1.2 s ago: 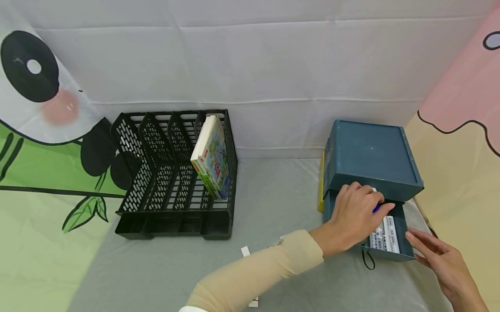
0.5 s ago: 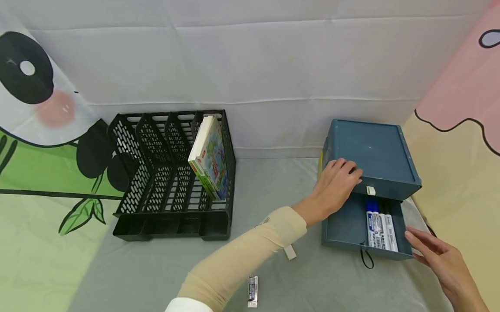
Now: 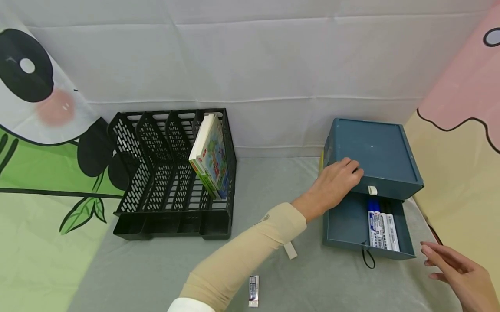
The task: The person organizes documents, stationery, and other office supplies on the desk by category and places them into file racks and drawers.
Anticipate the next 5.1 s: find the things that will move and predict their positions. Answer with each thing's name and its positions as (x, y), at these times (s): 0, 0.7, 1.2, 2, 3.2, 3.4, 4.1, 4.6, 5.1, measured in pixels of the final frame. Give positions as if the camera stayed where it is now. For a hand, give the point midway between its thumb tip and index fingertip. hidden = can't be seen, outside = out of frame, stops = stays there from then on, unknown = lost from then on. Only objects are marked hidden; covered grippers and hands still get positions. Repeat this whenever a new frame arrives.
blue drawer with black loop handle: (368, 226) (368, 226) (368, 226) (368, 225) (364, 211) (364, 208) (362, 199) stops
right hand: (415, 242) (411, 258) (384, 261) (360, 255) (355, 224) (355, 219) (353, 203) (358, 207) (348, 212)

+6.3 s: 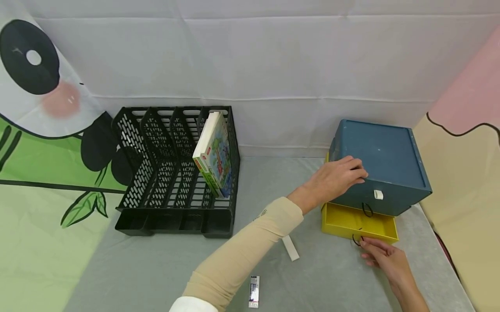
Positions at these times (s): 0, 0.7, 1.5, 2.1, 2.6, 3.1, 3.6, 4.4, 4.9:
yellow drawer with black loop handle: (359, 224) (360, 239) stops
white eraser: (290, 248) (290, 248) (290, 248) (290, 248) (290, 248) (290, 248) (290, 248) (299, 238) (326, 230)
left hand: (357, 181) (357, 180) (356, 178) (335, 183) (301, 199) (280, 225) (282, 241) (290, 229) (315, 221)
right hand: (351, 238) (353, 269) (388, 244) stops

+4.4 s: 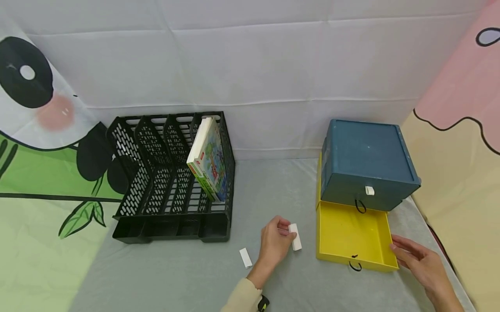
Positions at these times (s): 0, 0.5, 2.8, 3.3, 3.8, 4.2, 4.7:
white eraser: (295, 237) (320, 228) hidden (379, 254) stops
left hand: (285, 229) (310, 220) unknown

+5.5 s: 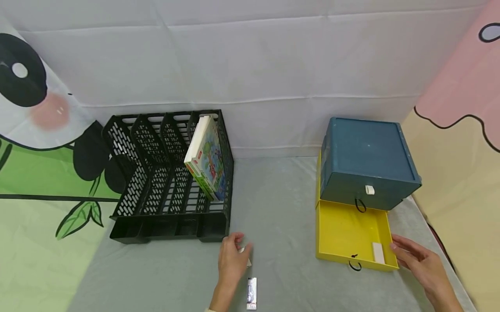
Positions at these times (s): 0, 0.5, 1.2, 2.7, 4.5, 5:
short white eraser: (247, 258) (245, 256) (254, 245) (337, 229) hidden hidden
left hand: (242, 240) (240, 250) (247, 239) (330, 224) unknown

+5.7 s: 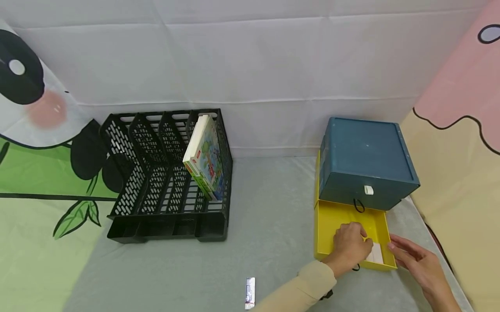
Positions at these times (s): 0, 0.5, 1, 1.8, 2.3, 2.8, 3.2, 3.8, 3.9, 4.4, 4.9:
eraser in printed sleeve: (250, 293) (250, 293) (250, 293) (250, 293) (250, 293) (251, 293) (253, 293) (258, 289) (261, 286) (277, 265) (295, 243)
left hand: (361, 239) (343, 235) (314, 236) (265, 242) (247, 259) (246, 275) (248, 276) (255, 270) (257, 267) (271, 250) (289, 230)

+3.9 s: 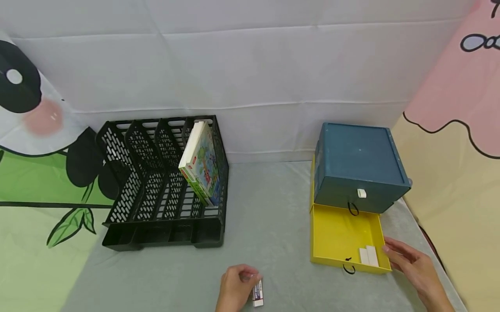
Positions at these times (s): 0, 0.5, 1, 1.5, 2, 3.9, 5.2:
eraser in printed sleeve: (257, 291) (273, 269) (290, 247) (318, 235) (333, 231) (355, 252) (355, 252)
left hand: (253, 272) (267, 254) (285, 234) (310, 221) (326, 218) (348, 244) (355, 220)
right hand: (375, 240) (375, 240) (375, 240) (376, 240) (375, 240) (375, 240) (378, 251)

